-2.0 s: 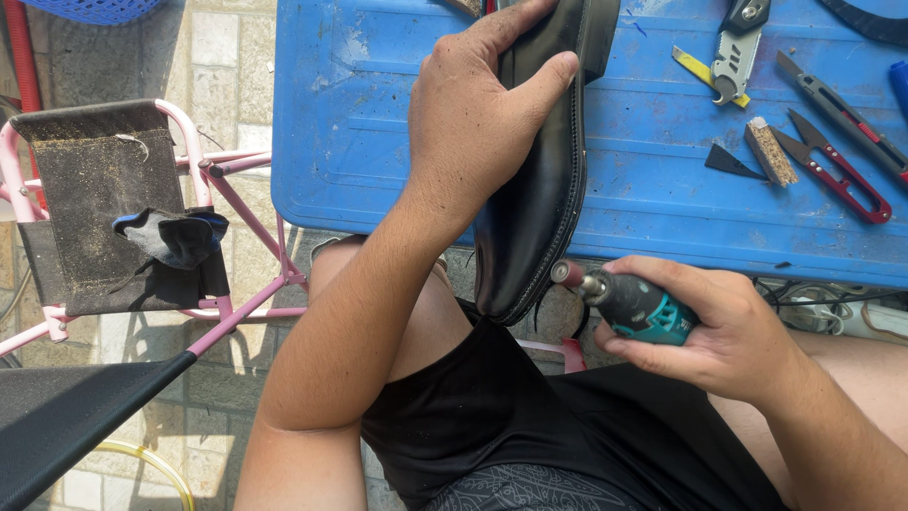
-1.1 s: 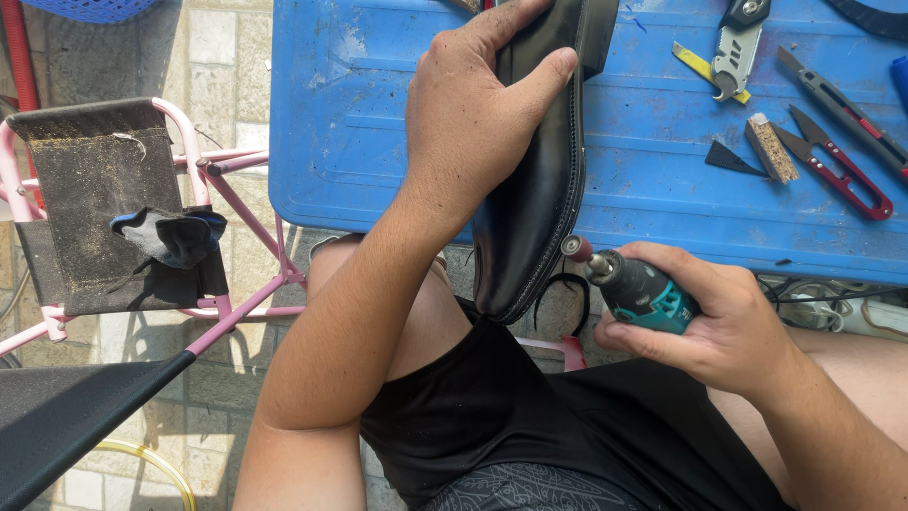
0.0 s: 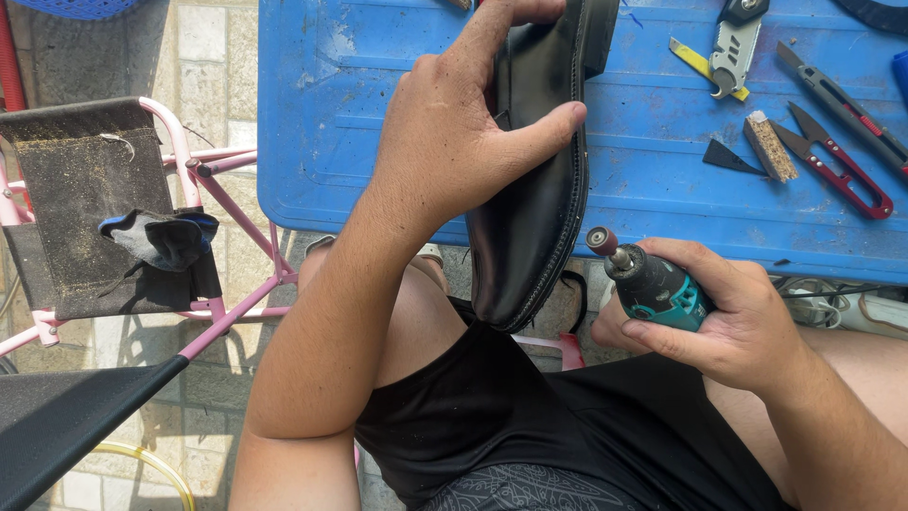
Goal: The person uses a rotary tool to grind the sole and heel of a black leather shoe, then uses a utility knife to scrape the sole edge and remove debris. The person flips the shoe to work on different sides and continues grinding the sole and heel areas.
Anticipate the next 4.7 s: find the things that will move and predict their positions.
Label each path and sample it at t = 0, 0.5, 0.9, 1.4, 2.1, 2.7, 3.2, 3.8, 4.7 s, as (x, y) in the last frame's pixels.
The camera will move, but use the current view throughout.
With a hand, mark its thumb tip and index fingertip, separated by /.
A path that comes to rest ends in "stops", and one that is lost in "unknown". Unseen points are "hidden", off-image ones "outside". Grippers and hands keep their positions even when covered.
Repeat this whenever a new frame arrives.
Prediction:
black leather shoe: (542, 170) (548, 150) (548, 151) (549, 151) (547, 149) (545, 150) (547, 151) (543, 142) (570, 165)
teal and black rotary tool: (660, 291) (663, 304) (656, 304) (651, 311) (648, 303) (656, 316) (636, 324) (666, 321) (648, 330)
left hand: (573, 118)/(552, 6) (575, 64)/(569, 16) (576, 63)/(572, 17) (576, 63)/(573, 16) (573, 63)/(568, 16) (573, 61)/(565, 17) (575, 60)/(567, 16) (585, 111)/(557, 5) (589, 80)/(573, 16)
right hand: (636, 331)/(626, 257) (635, 342)/(631, 263) (627, 340)/(626, 259) (621, 348)/(616, 268) (613, 343)/(612, 266) (619, 354)/(615, 273) (611, 360)/(602, 280) (636, 357)/(630, 275) (623, 354)/(619, 282)

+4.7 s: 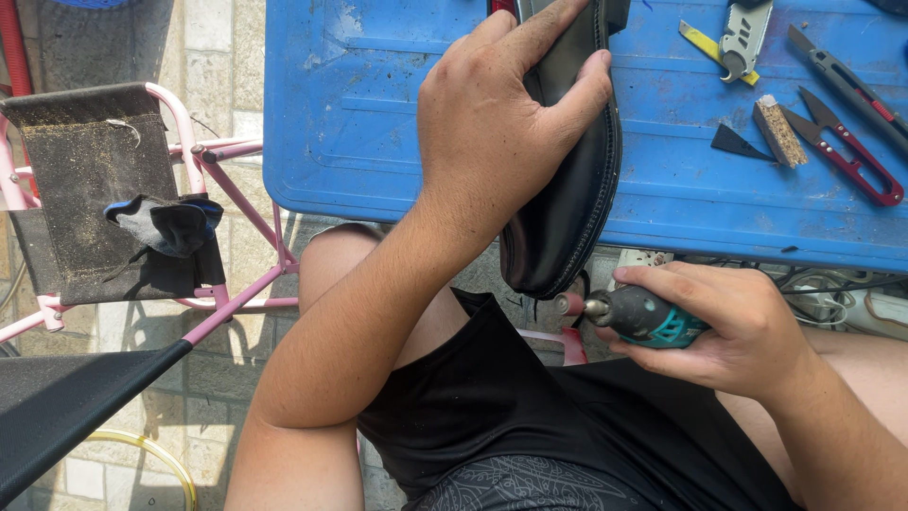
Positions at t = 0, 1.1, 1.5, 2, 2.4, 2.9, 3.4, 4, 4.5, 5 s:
black leather shoe: (576, 149) (572, 115) (573, 111) (571, 111) (558, 107) (555, 146) (553, 145) (547, 144) (527, 107) (507, 108)
teal and black rotary tool: (653, 318) (683, 314) (669, 306) (663, 313) (673, 314) (661, 304) (647, 319) (667, 312) (686, 298) (695, 277)
left hand: (597, 62)/outside (641, 142)/(601, 54) (634, 138)/(602, 58) (629, 139)/(599, 61) (618, 116)/(590, 67) (617, 110)/(592, 68) (615, 110)/(590, 68) (603, 110)/(583, 68) (564, 113)/(548, 41) (531, 300)/(543, 159)
right hand: (626, 342)/(624, 269) (642, 330)/(662, 271) (628, 329)/(650, 265) (622, 331)/(641, 270) (629, 334)/(648, 270) (615, 333)/(633, 258) (612, 335)/(622, 270) (615, 331)/(637, 265) (649, 327)/(668, 260) (660, 302)/(674, 233)

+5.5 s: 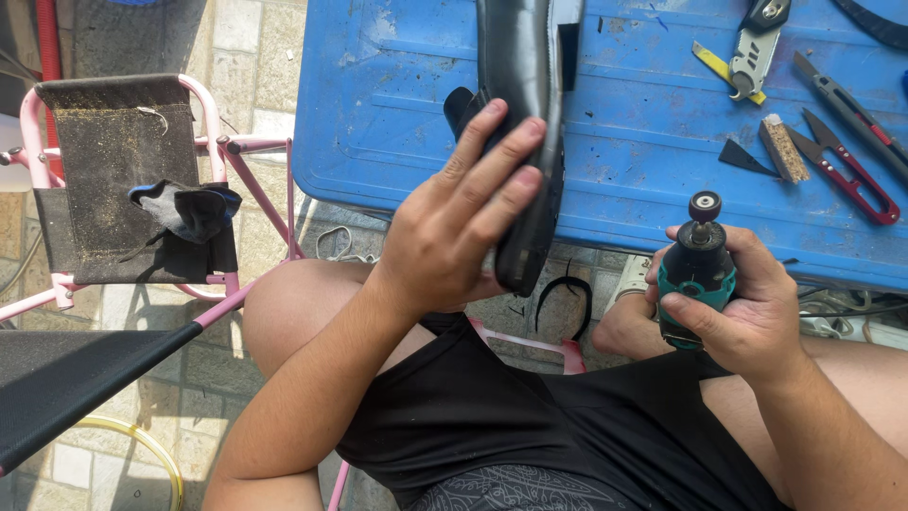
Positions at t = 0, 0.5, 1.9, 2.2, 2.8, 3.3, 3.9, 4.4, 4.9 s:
black leather shoe: (521, 111) (513, 126) (529, 138) (527, 146) (528, 142) (529, 142) (527, 148) stops
teal and black rotary tool: (697, 281) (688, 276) (618, 255) (626, 250) (612, 266) (613, 263) (598, 278) (598, 292) (605, 283)
left hand: (545, 241)/(532, 171) (520, 274)/(443, 158) (519, 308)/(458, 190) (520, 303)/(459, 189) (515, 304)/(456, 189) (513, 308)/(459, 192) (511, 313)/(457, 183) (518, 297)/(462, 179) (519, 293)/(465, 182)
right hand: (666, 298)/(678, 240) (671, 293)/(680, 219) (612, 290)/(617, 199) (612, 285)/(621, 195) (604, 308)/(611, 207) (597, 307)/(610, 203) (585, 328)/(592, 223) (582, 341)/(591, 232) (586, 341)/(599, 232)

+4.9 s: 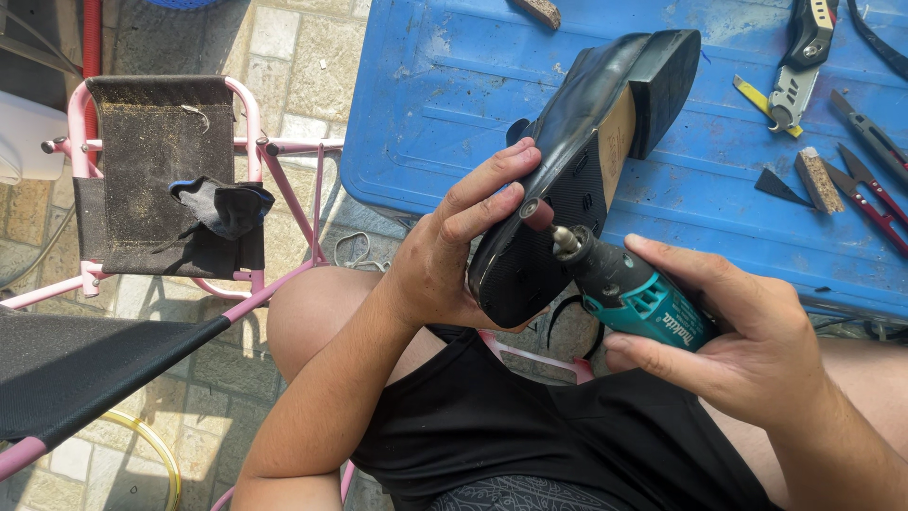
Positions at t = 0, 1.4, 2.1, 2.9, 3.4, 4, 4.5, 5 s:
black leather shoe: (580, 166) (585, 166) (587, 166) (585, 167) (576, 168) (505, 258) (554, 321) (546, 312)
teal and black rotary tool: (640, 299) (640, 319) (631, 330) (629, 328) (692, 314) (756, 298) (667, 345) (649, 339)
left hand: (553, 304)/(520, 193) (556, 310)/(530, 193) (554, 309)/(529, 197) (553, 307)/(527, 195) (554, 312)/(520, 183) (469, 409)/(452, 169) (543, 396)/(554, 243) (551, 385)/(554, 244)
right hand: (618, 356)/(637, 249) (619, 364)/(637, 261) (616, 368)/(634, 271) (609, 368)/(628, 269) (665, 360)/(713, 254) (738, 345)/(772, 237) (669, 382)/(664, 286) (643, 374)/(631, 286)

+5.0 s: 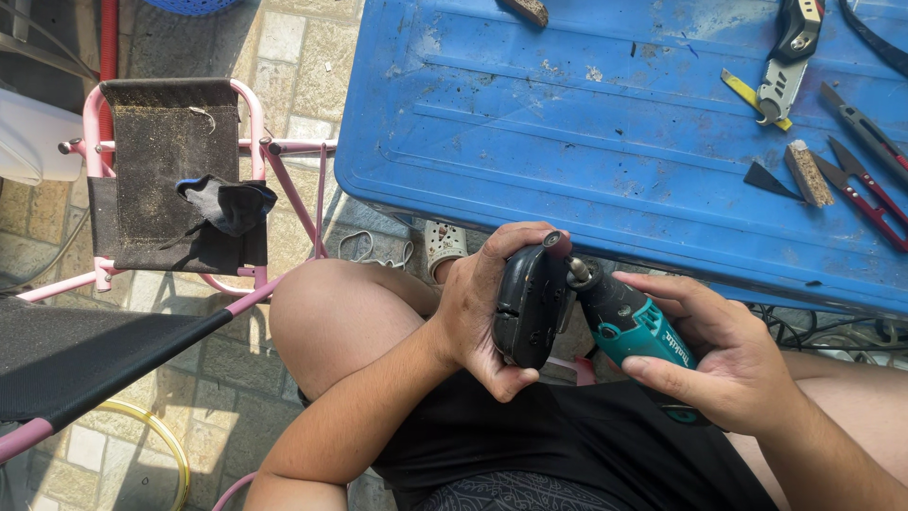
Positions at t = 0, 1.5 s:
left hand: (538, 378)/(541, 238) (526, 359)/(551, 243)
right hand: (632, 368)/(622, 281) (626, 391)/(618, 293)

